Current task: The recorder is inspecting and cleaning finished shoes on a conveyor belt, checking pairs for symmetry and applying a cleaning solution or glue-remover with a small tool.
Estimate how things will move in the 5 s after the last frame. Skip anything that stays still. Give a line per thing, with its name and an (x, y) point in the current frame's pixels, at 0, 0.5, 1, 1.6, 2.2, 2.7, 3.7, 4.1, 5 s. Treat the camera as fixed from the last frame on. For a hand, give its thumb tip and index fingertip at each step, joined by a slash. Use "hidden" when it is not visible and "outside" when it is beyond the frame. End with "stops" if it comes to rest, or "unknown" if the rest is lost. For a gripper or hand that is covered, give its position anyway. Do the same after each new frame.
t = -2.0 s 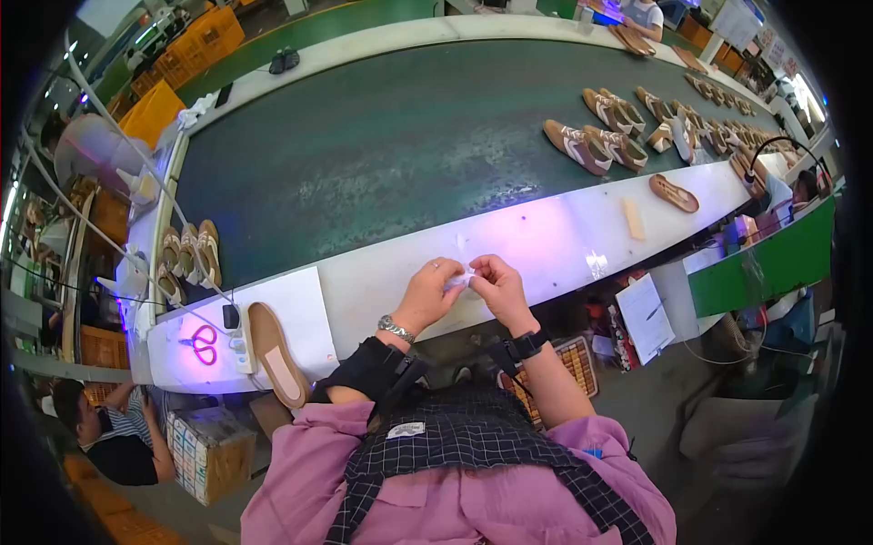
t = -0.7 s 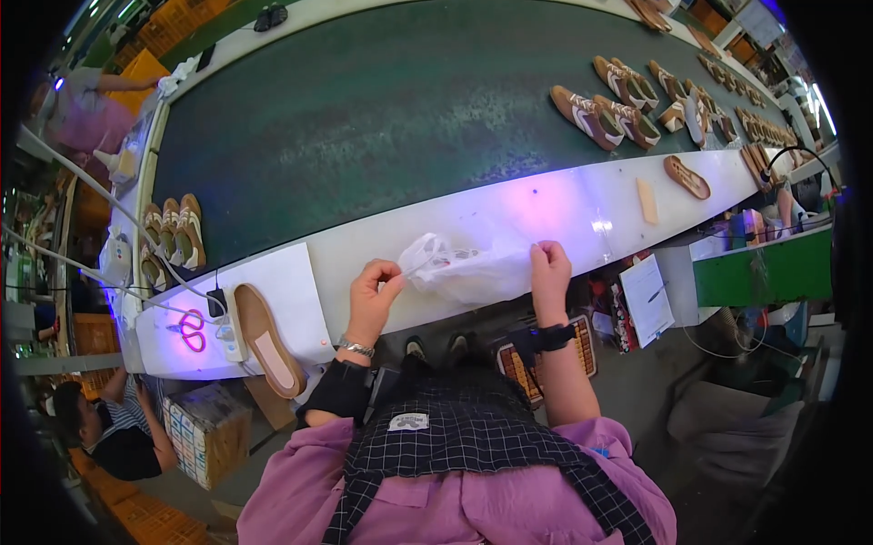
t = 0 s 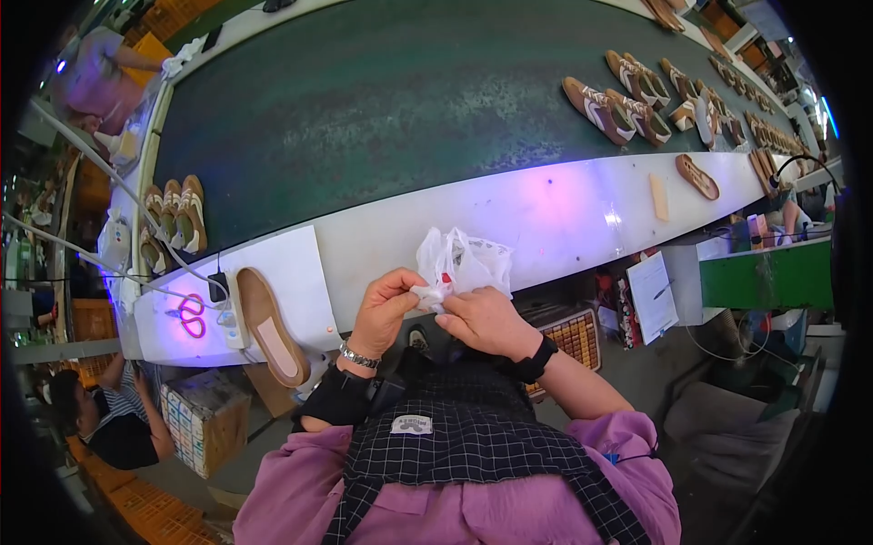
white plastic bag: (461, 267) (465, 262) (479, 251) (491, 245) (505, 243) (498, 233) (502, 246) (503, 249) (506, 241)
left hand: (414, 293)/(422, 288) (455, 298)/(462, 290) (456, 286)/(448, 246) (481, 280)/(475, 223) (481, 277)/(483, 230) (496, 280)/(515, 263) (492, 264)/(492, 250) (490, 282)/(488, 255) (491, 264)/(490, 265)
right hand: (446, 319)/(454, 306) (518, 262)/(515, 264) (503, 278)/(503, 266) (510, 250)/(504, 237) (526, 246)/(525, 246) (510, 263)/(506, 244) (534, 263)/(533, 259) (524, 265)/(520, 264) (503, 276)/(510, 267)

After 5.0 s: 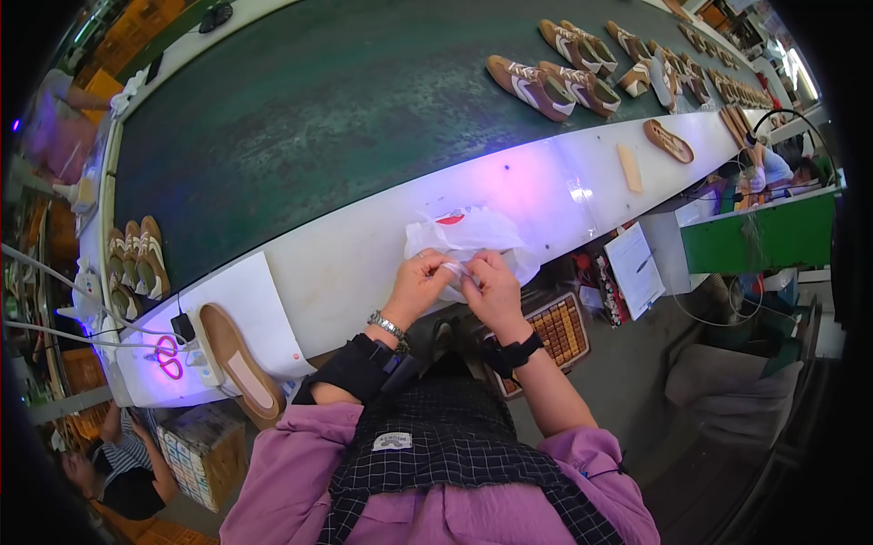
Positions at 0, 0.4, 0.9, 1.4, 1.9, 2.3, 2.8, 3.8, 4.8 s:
white plastic bag: (464, 241) (456, 243) (462, 250) (454, 245) (454, 239) (447, 237) (444, 236) (435, 241) (431, 279)
small white rounded pad: hidden hidden hidden hidden (461, 269) (454, 268) (452, 266) (484, 258) (447, 314)
left hand: (451, 268)/(450, 269) (467, 288)/(447, 269) (447, 274)/(440, 272) (468, 286)/(471, 270) (450, 279)/(450, 259) (441, 274)/(435, 264) (436, 277)/(438, 254) (433, 277)/(435, 262) (435, 313)/(441, 293)
right hand: (466, 280)/(471, 269) (472, 278)/(473, 282) (487, 273)/(491, 276) (497, 255)/(501, 258) (476, 277)/(478, 257) (470, 279)/(469, 259) (459, 279)/(464, 254) (499, 256)/(495, 266) (460, 320)/(464, 305)

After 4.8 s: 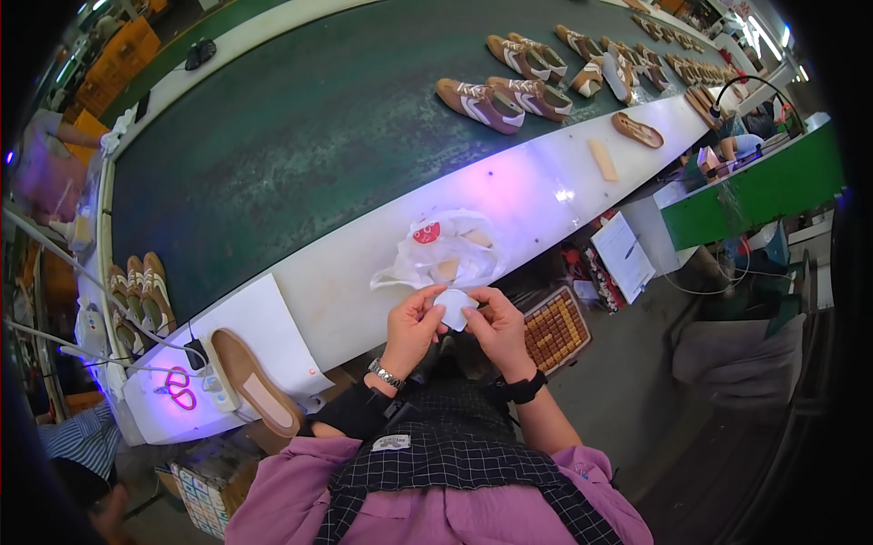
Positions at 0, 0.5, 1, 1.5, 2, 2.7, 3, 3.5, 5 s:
small white rounded pad: (454, 308) (462, 326) (469, 351) (450, 397) (447, 423) (641, 231) (681, 126) (700, 134) (666, 17)
left hand: (443, 307)/(446, 289) (454, 336)/(461, 310) (460, 351)/(463, 305) (457, 358)/(454, 315) (454, 351)/(461, 310) (519, 228)/(526, 194) (545, 167)/(542, 142) (549, 158)/(552, 166) (478, 214)/(442, 184)
right hand: (467, 311)/(469, 296) (472, 318)/(471, 292) (481, 329)/(466, 306) (469, 356)/(456, 328) (469, 347)/(456, 324) (535, 215)/(524, 205) (559, 162)/(547, 157) (582, 162)/(568, 155) (616, 43)/(608, 45)

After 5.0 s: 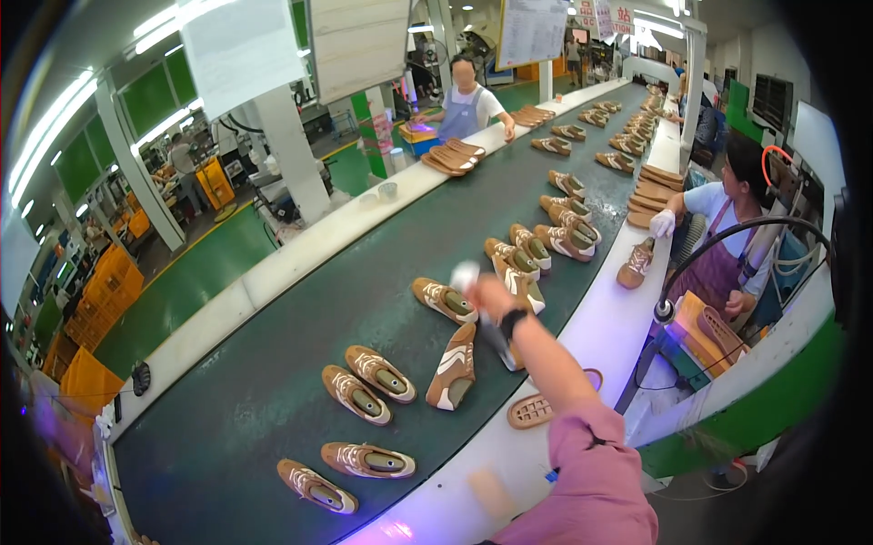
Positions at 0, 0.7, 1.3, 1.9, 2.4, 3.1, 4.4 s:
small white rounded pad: (465, 277) (491, 194) (491, 194) (491, 194) (491, 194) hidden hidden
left hand: outside/(334, 536) outside outside outside outside outside outside
right hand: (469, 288)/(462, 297) (380, 377)/(375, 377) unknown

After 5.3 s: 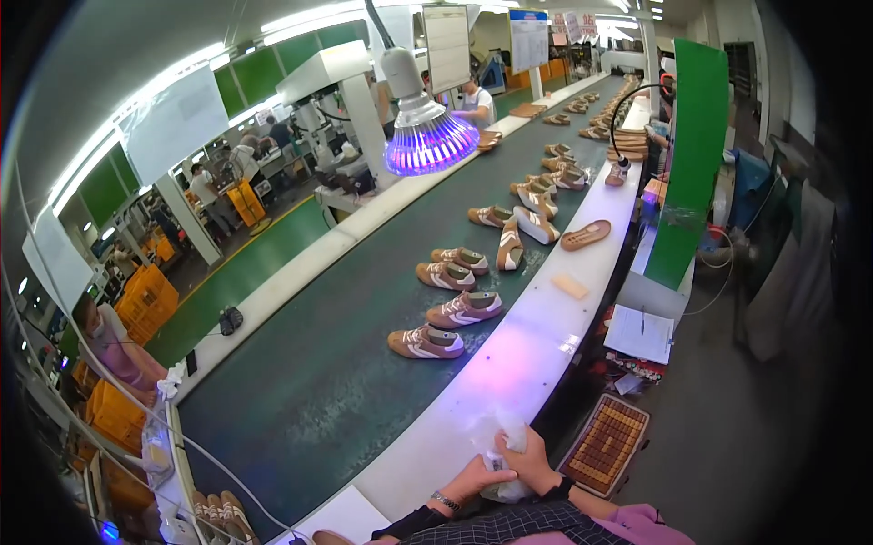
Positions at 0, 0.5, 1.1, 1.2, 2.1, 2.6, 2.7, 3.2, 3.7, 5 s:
white plastic bag: (502, 456) (515, 476) (581, 459) (582, 434) (556, 474) (529, 500) (529, 502) (526, 504) (543, 477) hidden
box lid with bamboo mat: (604, 444) (604, 444) (604, 444) (604, 444) (604, 444) (605, 445) (604, 443) (613, 440) (652, 436) (637, 429)
left hand: (515, 471)/(511, 445) (523, 484)/(532, 474) (573, 464)/(579, 450) (577, 460)/(577, 453) (555, 474)/(553, 465) (523, 502)/(517, 497) (522, 505)/(516, 502) (520, 505)/(511, 501) (538, 476)/(532, 472) (574, 456)/(573, 454)
right hand: (496, 438)/(500, 425) (540, 478)/(517, 461) (601, 443)/(584, 447) (616, 443)/(601, 442) (569, 454)/(562, 451) (549, 478)/(547, 467) (548, 476)/(547, 466) (556, 472)/(561, 465) (623, 479)/(629, 464) (592, 473)/(598, 459)

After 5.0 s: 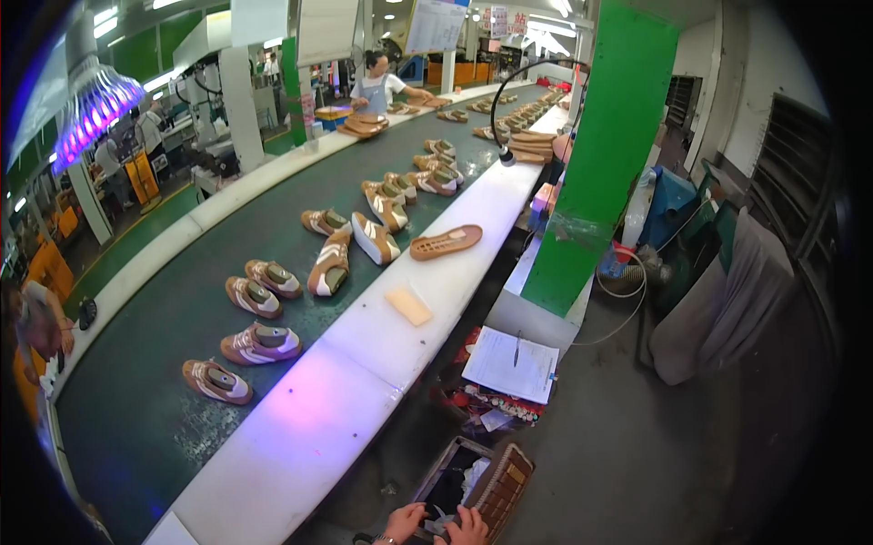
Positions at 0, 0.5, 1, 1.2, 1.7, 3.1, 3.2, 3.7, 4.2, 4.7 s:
box lid with bamboo mat: (502, 488) (464, 488) (464, 488) (464, 488) (464, 488) hidden hidden hidden hidden hidden
brown sneaker with white stripes: (217, 381) (217, 381) (217, 381) (217, 381) (217, 381) hidden hidden hidden hidden (244, 471)
brown sneaker with white stripes: (261, 343) (261, 343) (261, 343) (261, 343) (261, 343) hidden hidden hidden (267, 387) (266, 445)
left hand: (422, 511)/(423, 505) (251, 493)/(233, 482) (257, 499)/(229, 486) (256, 502)/(228, 488) (265, 500)/(232, 486) (251, 483)/(229, 482) (249, 479)/(227, 479) (231, 429)/(208, 438) (212, 430)/(199, 430) (254, 477)/(217, 483)
right hand: (439, 538)/(447, 522) (373, 486)/(382, 463) (313, 444)/(333, 422) (315, 446)/(334, 423) (321, 443)/(338, 419) (344, 402)/(343, 398) (326, 386)/(325, 381) (263, 369)/(262, 345) (266, 383)/(274, 386) (252, 355)/(255, 339)

